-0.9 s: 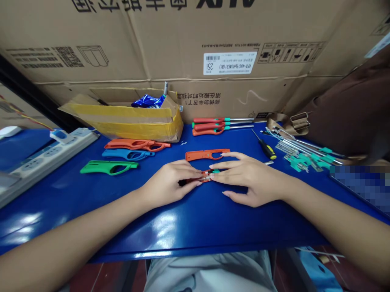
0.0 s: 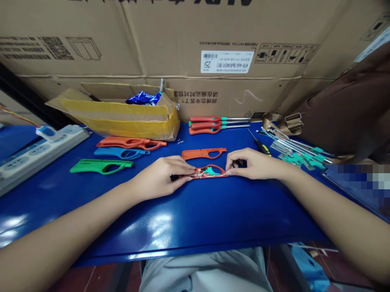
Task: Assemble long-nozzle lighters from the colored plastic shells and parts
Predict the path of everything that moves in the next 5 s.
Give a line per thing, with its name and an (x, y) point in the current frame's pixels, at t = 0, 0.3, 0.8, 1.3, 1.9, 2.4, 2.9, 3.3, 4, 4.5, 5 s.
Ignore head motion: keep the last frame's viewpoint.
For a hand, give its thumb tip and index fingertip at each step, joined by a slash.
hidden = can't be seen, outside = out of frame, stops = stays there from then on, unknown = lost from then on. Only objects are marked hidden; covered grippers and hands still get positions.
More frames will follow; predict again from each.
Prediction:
orange lighter half-shell cover: (204, 153) (204, 153) (204, 153) (203, 153) (210, 151) (204, 156) (211, 164) (209, 167) (208, 170) stops
left hand: (193, 179)/(204, 175) (192, 179)/(203, 176) (193, 179)/(203, 175) (194, 177)/(203, 170) (196, 178)/(204, 171) (191, 168)/(197, 151) (194, 172)/(198, 160) (196, 177)/(200, 164) (194, 178)/(198, 169) stops
right hand: (226, 175)/(229, 174) (226, 175)/(228, 174) (225, 175)/(227, 173) (227, 157)/(218, 151) (225, 157)/(227, 157) (222, 155)/(221, 151) (221, 174)/(215, 159) (220, 174)/(215, 162) (216, 179)/(211, 166) stops

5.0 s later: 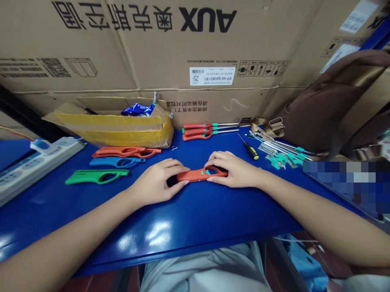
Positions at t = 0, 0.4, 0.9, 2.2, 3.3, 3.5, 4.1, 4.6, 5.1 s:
orange lighter body with metal nozzle: (201, 178) (201, 178) (199, 179) (200, 172) (197, 175) (198, 184) (199, 183) (196, 173) (185, 157)
orange lighter half-shell cover: (200, 174) (201, 174) (199, 175) (200, 170) (197, 173) (198, 182) (199, 181) (196, 172) (185, 155)
left hand: (188, 180)/(192, 173) (188, 182)/(192, 174) (187, 183)/(191, 175) (187, 179)/(191, 175) (193, 178)/(198, 172) (196, 193)/(204, 181) (195, 191)/(202, 185) (189, 182)/(195, 174) (177, 161)/(180, 157)
right hand: (209, 181)/(204, 171) (209, 181)/(204, 171) (208, 181)/(204, 171) (213, 174)/(218, 172) (211, 180)/(202, 168) (211, 187)/(201, 178) (212, 186)/(210, 185) (214, 176)/(217, 176) (229, 158)/(228, 150)

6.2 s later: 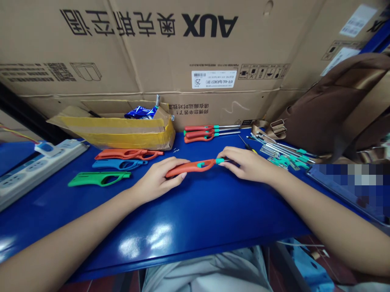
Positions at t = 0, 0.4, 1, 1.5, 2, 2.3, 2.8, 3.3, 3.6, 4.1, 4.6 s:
orange lighter body with metal nozzle: (192, 167) (192, 175) (193, 178) (196, 179) (198, 180) (201, 173) (205, 179) stops
orange lighter half-shell cover: (192, 165) (192, 174) (193, 176) (196, 177) (199, 179) (201, 174) hidden hidden hidden hidden hidden
black and yellow screwdriver: (249, 148) (249, 148) (249, 148) (249, 148) (249, 148) (249, 148) (249, 148) (249, 148) (247, 147) (229, 149) (203, 159)
left hand: (187, 175)/(191, 165) (187, 183)/(195, 171) (192, 187)/(198, 178) (193, 188)/(199, 174) (196, 188)/(200, 179) (192, 181)/(194, 176) (194, 183)/(200, 174) (193, 189)/(198, 179) (191, 188)/(196, 176) (192, 189)/(195, 179) (195, 190)/(195, 180)
right hand: (221, 164)/(218, 162) (218, 170)/(216, 168) (220, 171)/(218, 171) (218, 173)/(219, 174) (216, 178)/(214, 179) (217, 175)/(216, 174) (211, 187)/(216, 182) (213, 178)/(218, 174) (245, 151)/(251, 143) (231, 153)/(238, 157) (210, 163)/(205, 156)

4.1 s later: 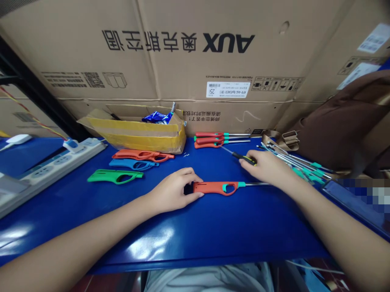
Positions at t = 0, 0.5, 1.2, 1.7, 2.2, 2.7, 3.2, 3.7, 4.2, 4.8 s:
black and yellow screwdriver: (240, 157) (213, 165) (218, 161) (236, 154) (229, 161) (230, 162) (230, 162) stops
small silver screw: hidden (186, 155) (191, 159) (208, 169) (202, 180) (203, 182) (203, 182) hidden hidden hidden
left hand: (201, 194)/(204, 185) (204, 195)/(204, 185) (206, 196)/(207, 183) (203, 182)/(203, 172) (205, 184)/(206, 185) (205, 186)/(208, 187) (204, 184)/(209, 187) (202, 181)/(208, 189) (204, 180)/(208, 190) (205, 179)/(207, 191)
right hand: (241, 161)/(248, 166) (220, 170)/(215, 162) (224, 163)/(221, 160) (246, 141)/(247, 153) (239, 148)/(237, 157) (240, 149)/(235, 155) (242, 150)/(236, 155) (242, 150)/(236, 155) (242, 150)/(236, 155) (247, 152)/(240, 154)

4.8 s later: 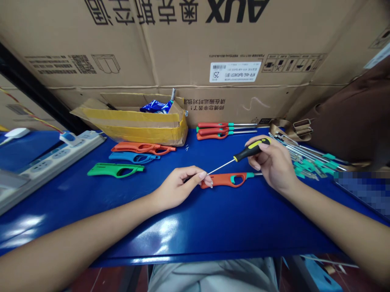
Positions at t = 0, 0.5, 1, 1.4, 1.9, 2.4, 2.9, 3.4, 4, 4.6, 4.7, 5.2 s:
black and yellow screwdriver: (241, 156) (243, 156) (247, 142) (236, 140) (237, 147) (229, 160) (232, 153) (229, 163) (228, 166) (228, 168) stops
small silver screw: hidden hidden (213, 167) (204, 171) (205, 176) (211, 187) (205, 179) (206, 189) (206, 190) (207, 190) (207, 190) hidden
left hand: (210, 173)/(211, 185) (210, 174)/(211, 183) (211, 181)/(215, 171) (208, 177)/(210, 173) (209, 178)/(210, 179) (213, 190)/(215, 190) (203, 189)/(213, 172) (212, 200)/(216, 183) stops
right hand: (257, 144)/(249, 146) (259, 145)/(247, 144) (263, 123)/(253, 129) (248, 111)/(243, 126) (249, 123)/(242, 134) (232, 148)/(226, 138) (238, 138)/(236, 132) (232, 155)/(230, 144) (229, 160)/(227, 148) (228, 163)/(226, 149) (228, 163)/(226, 150) (223, 167)/(226, 141)

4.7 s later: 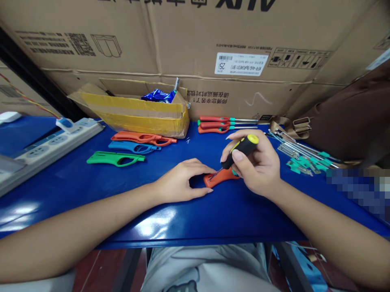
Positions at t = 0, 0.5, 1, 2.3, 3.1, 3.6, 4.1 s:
right hand: (232, 153)/(231, 141) (227, 157)/(232, 132) (219, 168)/(223, 135) (232, 161)/(230, 136) (225, 163)/(225, 135) (230, 162)/(221, 130) (227, 158)/(222, 130)

